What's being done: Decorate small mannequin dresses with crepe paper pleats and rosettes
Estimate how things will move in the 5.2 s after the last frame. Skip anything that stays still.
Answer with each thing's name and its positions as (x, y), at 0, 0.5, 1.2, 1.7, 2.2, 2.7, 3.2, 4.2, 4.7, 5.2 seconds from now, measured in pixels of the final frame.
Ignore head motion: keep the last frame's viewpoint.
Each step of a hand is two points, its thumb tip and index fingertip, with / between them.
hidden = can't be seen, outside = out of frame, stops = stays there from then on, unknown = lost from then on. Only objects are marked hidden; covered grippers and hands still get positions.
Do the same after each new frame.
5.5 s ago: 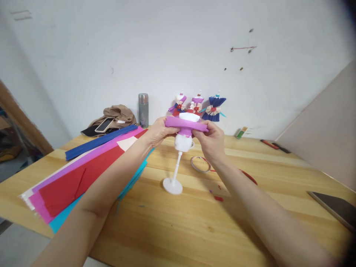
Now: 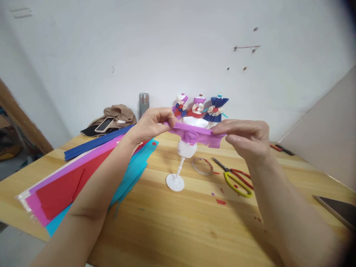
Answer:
small white mannequin on a stand: (187, 150) (186, 149) (186, 147) (188, 149) (189, 153) (183, 156) (179, 156) (187, 152) (195, 147) (190, 144)
purple crepe paper strip: (194, 135) (193, 134) (190, 130) (189, 132) (186, 139) (179, 138) (181, 140) (188, 132) (197, 128) (195, 127)
left hand: (174, 128)/(171, 128) (175, 128)/(176, 127) (182, 129)/(179, 125) (188, 131)/(184, 105) (194, 134)/(192, 114) (186, 123)/(189, 116) (185, 122)/(188, 113) (185, 131)/(183, 124) (206, 134)/(200, 129) (196, 130)/(193, 128)
right hand: (220, 134)/(215, 135) (204, 131)/(208, 124) (195, 131)/(198, 116) (191, 131)/(196, 118) (186, 134)/(192, 130) (179, 136)/(189, 128) (178, 138)/(185, 126) (186, 132)/(190, 131) (197, 126)/(201, 125) (204, 120)/(206, 125)

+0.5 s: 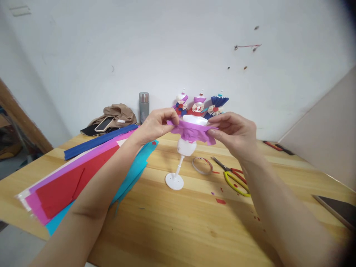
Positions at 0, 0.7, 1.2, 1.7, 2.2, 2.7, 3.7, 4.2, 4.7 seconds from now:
small white mannequin on a stand: (186, 148) (186, 147) (188, 148) (189, 152) (183, 155) (179, 155) (187, 152) (195, 146) (190, 143)
purple crepe paper strip: (193, 133) (190, 129) (189, 131) (186, 138) (179, 137) (181, 139) (188, 132) (197, 127) (195, 126)
left hand: (175, 127)/(176, 126) (182, 128)/(179, 124) (188, 131)/(184, 105) (194, 133)/(192, 113) (187, 123)/(189, 115) (185, 121)/(188, 112) (185, 131)/(183, 124) (206, 133)/(200, 129) (196, 129)/(193, 127)
right hand: (204, 131)/(209, 123) (195, 130)/(198, 115) (191, 131)/(196, 117) (186, 133)/(192, 129) (179, 135)/(189, 127) (178, 137)/(185, 126) (186, 131)/(190, 130) (197, 125)/(201, 124) (204, 119)/(206, 125)

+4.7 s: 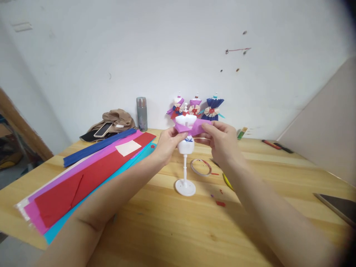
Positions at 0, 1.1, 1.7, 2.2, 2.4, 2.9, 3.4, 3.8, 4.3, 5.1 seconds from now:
purple crepe paper strip: (190, 129) (185, 128) (184, 131) (185, 130) (184, 131) (183, 130) (185, 129) (185, 129) (195, 122) (185, 129)
left hand: (191, 132)/(188, 130) (187, 132)/(186, 132) (191, 132)/(187, 133) (188, 133)/(186, 137) (188, 133)/(187, 136) (187, 131)/(187, 134) (186, 130)/(184, 136) (191, 133)/(191, 133) (189, 138)/(199, 125) (179, 129)/(178, 126)
right hand: (198, 122)/(201, 127) (189, 131)/(197, 137) (191, 133)/(195, 137) (187, 134)/(191, 137) (187, 134)/(191, 137) (189, 134)/(187, 138) (188, 136)/(183, 138) (189, 135)/(186, 137) (189, 131)/(196, 128) (187, 132)/(184, 132)

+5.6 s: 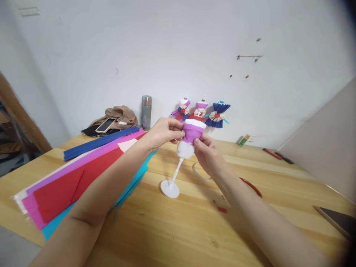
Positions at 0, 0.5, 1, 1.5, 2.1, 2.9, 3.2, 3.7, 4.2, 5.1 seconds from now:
small white mannequin on a stand: (185, 150) (186, 150) (186, 148) (187, 147) (189, 147) (190, 148) (190, 148) (192, 148) (192, 149) (193, 144)
left hand: (186, 134)/(188, 132) (185, 138)/(187, 138) (187, 138)/(185, 139) (191, 136)/(185, 138) (192, 138)/(193, 140) (191, 139)/(191, 139) (192, 139)/(190, 139) (186, 131)/(182, 133) (183, 134)/(184, 132) (188, 129)/(185, 124)

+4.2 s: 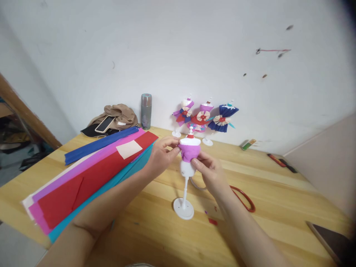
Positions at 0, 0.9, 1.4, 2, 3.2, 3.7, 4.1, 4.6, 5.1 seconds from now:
small white mannequin on a stand: (187, 168) (188, 169) (191, 173) (184, 186) (181, 186) (180, 183) (181, 180) (181, 178) (183, 179)
purple crepe paper strip: (190, 152) (190, 155) (193, 161) (187, 180) (184, 177) (182, 175) (185, 174) (187, 172) (190, 173)
left hand: (180, 149)/(182, 147) (184, 154)/(182, 145) (184, 152)/(179, 155) (185, 157)/(177, 157) (184, 167)/(192, 150) (191, 162)/(192, 158) (195, 161)/(193, 158) (191, 158)/(189, 156) (194, 161)/(192, 157)
right hand: (190, 159)/(184, 155) (193, 161)/(187, 152) (207, 156)/(203, 148) (200, 173)/(200, 169) (197, 185)/(192, 166) (192, 171)/(188, 165) (196, 171)/(196, 166) (198, 169)/(196, 168) (203, 167)/(204, 170)

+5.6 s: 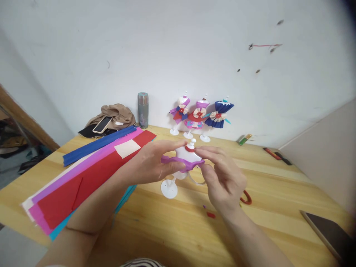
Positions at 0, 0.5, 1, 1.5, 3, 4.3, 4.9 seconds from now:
left hand: (188, 166)/(195, 148) (174, 158)/(171, 158) (177, 153)/(177, 157) (179, 151)/(174, 156) (178, 155)/(179, 157) (176, 162)/(181, 144) (178, 149)/(176, 156)
right hand: (202, 163)/(195, 153) (203, 160)/(197, 154) (200, 158)/(196, 152) (199, 157)/(196, 150) (202, 160)/(192, 150) (198, 162)/(198, 166) (200, 155)/(196, 161)

